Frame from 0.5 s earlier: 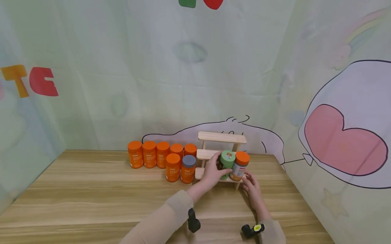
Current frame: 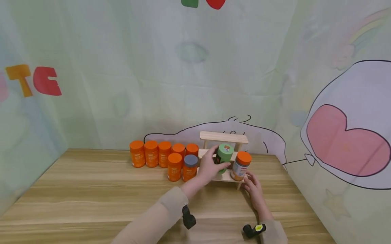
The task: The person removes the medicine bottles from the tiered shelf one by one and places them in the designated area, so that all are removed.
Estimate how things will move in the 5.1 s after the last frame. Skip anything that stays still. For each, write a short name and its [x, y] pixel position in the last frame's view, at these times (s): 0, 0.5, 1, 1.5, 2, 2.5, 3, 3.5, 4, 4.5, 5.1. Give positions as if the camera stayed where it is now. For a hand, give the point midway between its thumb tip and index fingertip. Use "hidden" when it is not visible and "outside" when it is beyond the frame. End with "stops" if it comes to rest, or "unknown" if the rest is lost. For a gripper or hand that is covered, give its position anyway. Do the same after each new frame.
green bottle with green cap: [223, 158] [205, 147] [177, 142] [157, 147] [157, 157] [159, 164] stops
left hand: [218, 152] [201, 143] [173, 137] [153, 141] [152, 152] [153, 158] [155, 160] [155, 157] [169, 151] [200, 153] [228, 158]

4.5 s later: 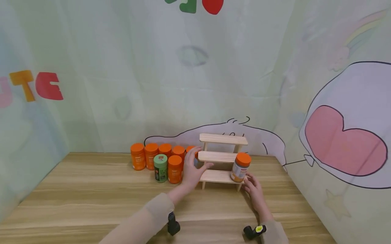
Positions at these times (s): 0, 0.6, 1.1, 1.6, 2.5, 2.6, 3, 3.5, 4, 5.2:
white-labeled bottle with orange cap: [240, 167] [240, 167] [240, 167] [240, 168] [238, 168] [236, 166] [225, 157] [201, 147] [169, 143] [145, 160]
left hand: [200, 155] [228, 160] [234, 160] [235, 159] [232, 160] [231, 159] [220, 149] [196, 141] [163, 135] [139, 152]

